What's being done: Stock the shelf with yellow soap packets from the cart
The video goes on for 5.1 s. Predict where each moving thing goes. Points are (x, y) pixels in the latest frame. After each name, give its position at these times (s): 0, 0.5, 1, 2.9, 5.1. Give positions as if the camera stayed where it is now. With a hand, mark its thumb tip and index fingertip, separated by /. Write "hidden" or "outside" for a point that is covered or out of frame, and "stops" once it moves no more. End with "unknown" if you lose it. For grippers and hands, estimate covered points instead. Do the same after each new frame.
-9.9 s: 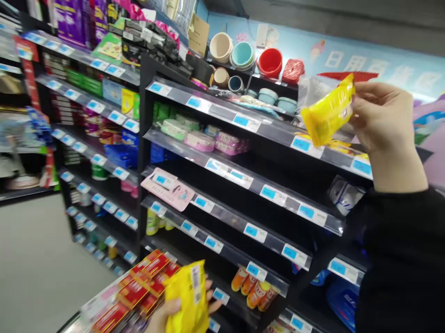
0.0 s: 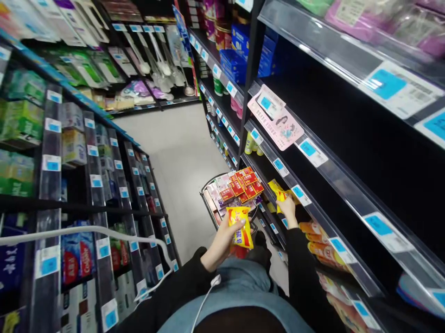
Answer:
yellow soap packet: (277, 191) hidden hidden hidden (269, 171)
yellow soap packet: (240, 227) (227, 239) (232, 219) hidden (236, 241)
left hand: (247, 219)/(241, 211) (231, 229)/(224, 227) (233, 213)/(232, 211) unknown

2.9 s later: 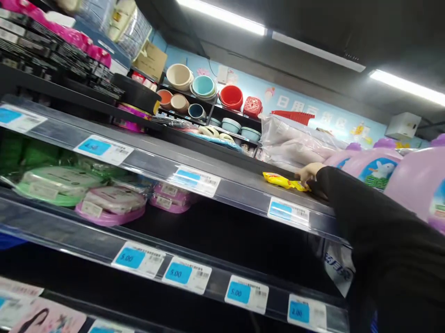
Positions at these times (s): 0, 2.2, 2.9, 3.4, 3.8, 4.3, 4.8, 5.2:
yellow soap packet: (284, 181) hidden outside hidden hidden outside outside outside

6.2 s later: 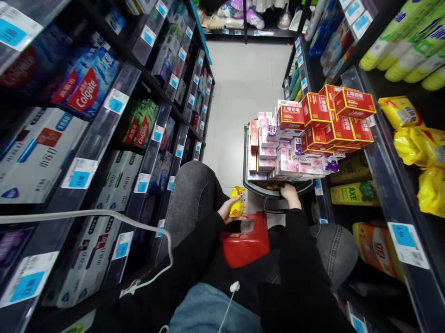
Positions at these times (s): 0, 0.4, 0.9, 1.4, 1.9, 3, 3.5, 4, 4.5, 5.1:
yellow soap packet: (236, 202) (251, 204) (252, 197) (250, 195) (252, 202) (256, 194) (268, 187) (259, 186) stops
left hand: (241, 198)/(245, 201) (252, 213)/(253, 201) (248, 205)/(244, 195) (246, 201)/(242, 193) (239, 199)/(242, 195) (243, 193)/(245, 185) (247, 218)/(249, 211) (245, 219)/(247, 212) stops
right hand: (281, 188)/(281, 189) (250, 197)/(254, 196) (261, 200)/(262, 189) (260, 200)/(262, 188) (259, 207)/(267, 204) (264, 196)/(265, 188) (272, 190)/(268, 185) (264, 187)/(259, 184) (296, 177)/(298, 175) (414, 186)/outside

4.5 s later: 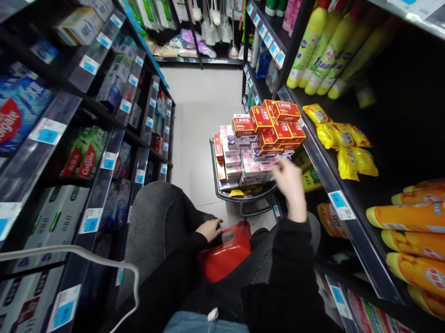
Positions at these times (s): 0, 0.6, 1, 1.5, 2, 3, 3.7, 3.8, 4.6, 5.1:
yellow soap packet: (348, 163) (350, 161) (359, 163) (226, 206) (227, 205) (228, 202) (230, 207) (230, 210) (257, 191) (247, 196)
left hand: (221, 229)/(223, 223) (222, 231)/(223, 224) (223, 231)/(224, 223) (213, 213)/(218, 200) (207, 204)/(210, 206) (209, 204)/(211, 205) (213, 203)/(212, 209) (213, 203)/(213, 210) (222, 231)/(222, 224) (220, 233)/(218, 226)
right hand: (258, 176)/(261, 175) (338, 164)/(365, 171) (349, 167)/(374, 169) (227, 210)/(224, 210) (234, 197)/(228, 203) (235, 196)/(229, 201) (234, 201)/(234, 206) (233, 203)/(234, 207) (263, 193)/(260, 189) (249, 199)/(246, 194)

